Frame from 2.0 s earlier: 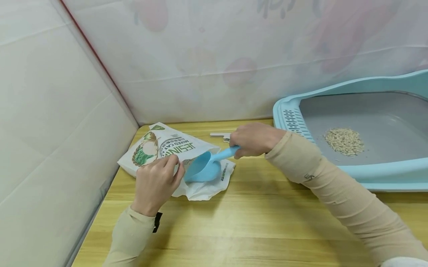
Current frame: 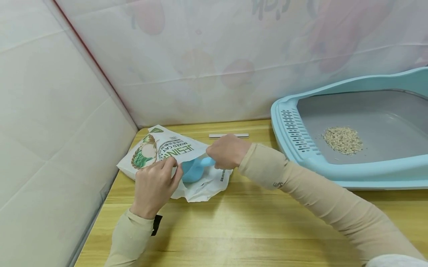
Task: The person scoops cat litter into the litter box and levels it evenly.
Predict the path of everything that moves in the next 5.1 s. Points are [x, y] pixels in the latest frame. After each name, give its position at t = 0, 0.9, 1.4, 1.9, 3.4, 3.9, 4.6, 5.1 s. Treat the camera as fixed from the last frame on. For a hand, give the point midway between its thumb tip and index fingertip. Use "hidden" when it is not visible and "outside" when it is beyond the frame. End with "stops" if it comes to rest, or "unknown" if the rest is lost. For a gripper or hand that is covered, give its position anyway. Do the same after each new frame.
right hand: [225, 164] [218, 165] [225, 172] [231, 176] [224, 175] [225, 176] [230, 172] [235, 171]

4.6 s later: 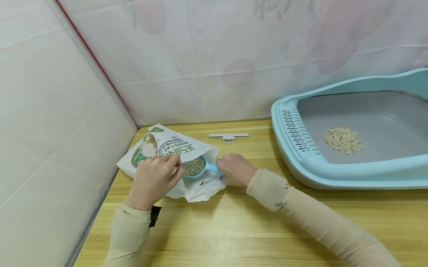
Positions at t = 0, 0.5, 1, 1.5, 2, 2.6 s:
blue plastic scoop: [199, 168] [201, 167] [203, 164] [205, 160] [211, 157] hidden
right hand: [231, 172] [235, 170] [240, 168] [243, 164] [251, 157] unknown

